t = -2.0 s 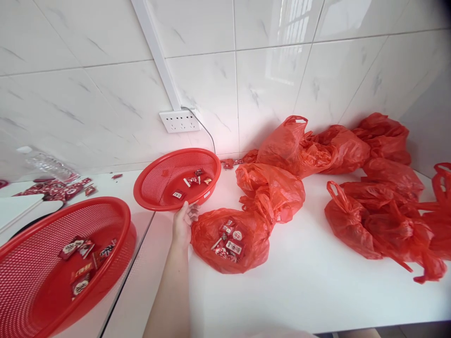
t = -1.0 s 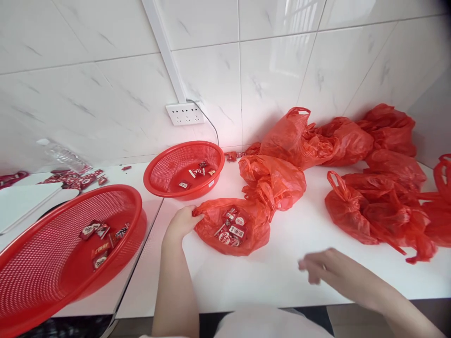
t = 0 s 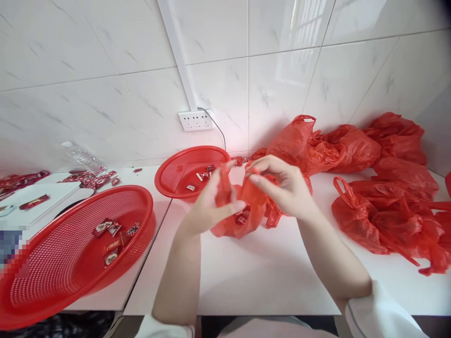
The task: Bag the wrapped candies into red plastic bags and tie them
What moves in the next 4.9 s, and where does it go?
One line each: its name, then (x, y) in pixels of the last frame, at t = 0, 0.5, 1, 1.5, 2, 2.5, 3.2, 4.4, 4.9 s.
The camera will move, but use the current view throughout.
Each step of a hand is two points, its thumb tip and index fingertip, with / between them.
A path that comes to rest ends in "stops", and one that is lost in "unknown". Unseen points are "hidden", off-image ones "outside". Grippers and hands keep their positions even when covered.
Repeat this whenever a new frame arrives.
red plastic bag: (240, 208) (236, 216) (237, 205) (244, 212) (245, 202) (244, 190) (244, 216) hidden hidden
red plastic bag: hidden hidden hidden hidden hidden hidden hidden (278, 181) (252, 186)
left hand: (241, 204)/(236, 177) (235, 181)/(247, 188) (232, 202)/(242, 203) (236, 196)/(244, 197) (219, 173)/(226, 187) (198, 174)/(200, 189) (214, 185)/(214, 183) (222, 189)/(223, 189) (238, 185)/(241, 183)
right hand: (256, 177)/(253, 178) (250, 182)/(245, 180) (251, 195)/(248, 196) (244, 181)/(236, 177) (261, 164)/(265, 177) (293, 159)/(305, 169) (253, 218)/(242, 216) (272, 192)/(272, 194) (266, 166)/(264, 173)

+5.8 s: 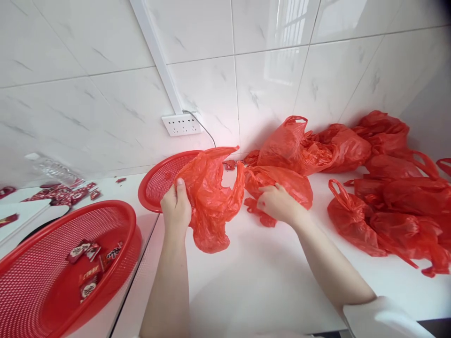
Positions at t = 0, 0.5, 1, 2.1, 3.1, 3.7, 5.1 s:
red plastic bag: (209, 199) (236, 219) (232, 222) (221, 237) (230, 234) (225, 240) (222, 254)
small red plastic basket: (173, 181) (173, 181) (173, 181) (173, 181) (173, 181) (173, 181) (206, 162)
crumpled bundle of red bags: (262, 213) hidden hidden hidden (277, 236) stops
left hand: (183, 179)/(190, 192) (212, 190)/(218, 203) (253, 310)/(275, 323) (222, 245)/(227, 245) (215, 240)/(212, 237) (203, 257)/(199, 258) (207, 222)/(214, 211)

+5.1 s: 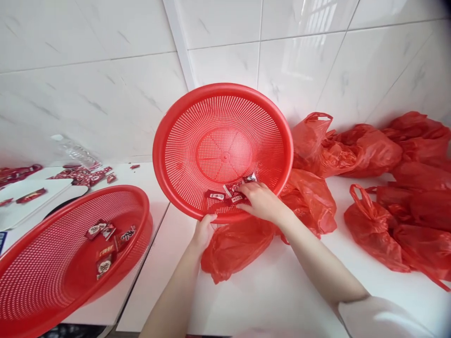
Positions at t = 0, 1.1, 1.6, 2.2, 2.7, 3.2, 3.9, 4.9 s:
small red plastic basket: (223, 153) (218, 157) (239, 158) (214, 157) (232, 159) (217, 158) (211, 157) (217, 157)
red and white square candy: (237, 197) (241, 236) stops
red candy with white label: (216, 195) (216, 195) (227, 199) (241, 225) (232, 240) stops
bunch of red and white candies: hidden (226, 192) (226, 192) (226, 192) (234, 194) (231, 212) (236, 200) (244, 227)
right hand: (238, 203)/(239, 191) (235, 222)/(241, 223) (234, 197)/(227, 195) (236, 212)/(235, 219) (230, 211)/(232, 190) (228, 219)/(224, 208) (234, 204)/(249, 214) (230, 205)/(246, 220)

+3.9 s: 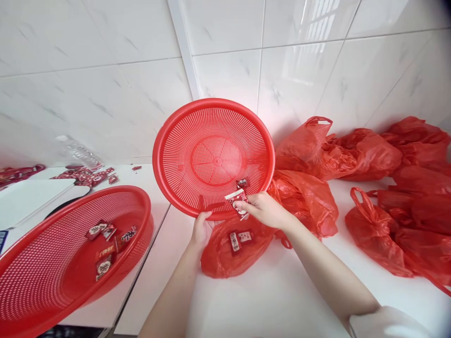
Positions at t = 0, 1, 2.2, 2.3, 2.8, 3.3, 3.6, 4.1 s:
small red plastic basket: (214, 159) (219, 159) (210, 158) (212, 158) (227, 159) (208, 158) (212, 157) (197, 154)
bunch of red and white candies: (237, 202) (245, 229) (225, 254) stops
shiny red wrapped candy: (242, 196) (242, 196) (247, 214) (249, 221) (248, 241) stops
dark red wrapped candy: (242, 183) (242, 183) (242, 183) (242, 183) (241, 194) (240, 204) (248, 204) (241, 224)
right hand: (236, 206)/(250, 216) (232, 206)/(247, 222) (239, 205)/(235, 205) (238, 209)/(236, 212) (236, 220)/(232, 199) (239, 211)/(234, 186) (238, 215)/(240, 209) (246, 188)/(256, 201)

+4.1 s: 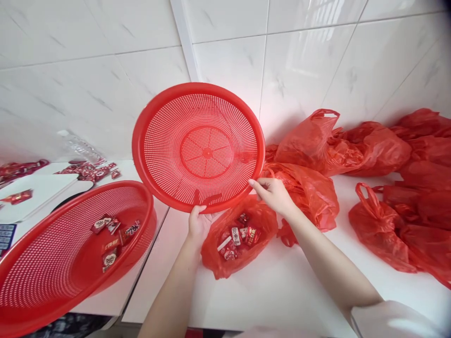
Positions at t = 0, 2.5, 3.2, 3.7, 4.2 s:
red plastic bag: (239, 238) (239, 238) (239, 238) (241, 235) (264, 225)
small red plastic basket: (199, 148) (219, 172) stops
large red plastic basket: (78, 251) (92, 253) (76, 215) stops
left hand: (207, 205)/(217, 198) (214, 196)/(219, 194) (199, 207)/(203, 211) (205, 260)/(197, 256) (192, 219)/(193, 186)
right hand: (249, 183)/(258, 196) (151, 237)/(147, 246) (235, 235)/(224, 227) (271, 178)/(269, 174) (316, 162)/(318, 156)

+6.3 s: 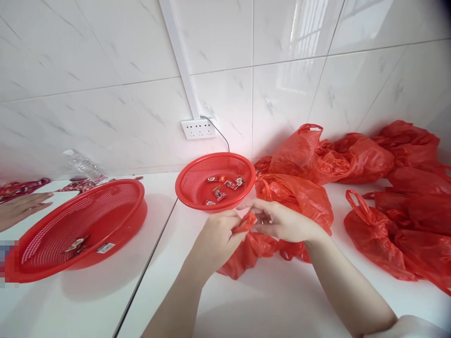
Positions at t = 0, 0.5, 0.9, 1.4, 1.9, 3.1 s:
red plastic bag: (245, 249) (260, 242) (255, 241) (266, 234) (261, 235) (423, 228)
left hand: (246, 226)/(243, 243) (250, 212)/(251, 236) (242, 208)/(253, 208) (210, 208)/(214, 227) (231, 220)/(234, 212) (233, 213)/(236, 208)
right hand: (257, 231)/(238, 217) (261, 218)/(263, 222) (270, 210)/(291, 210) (335, 167)/(336, 198) (282, 190)/(290, 200) (392, 193)/(387, 189)

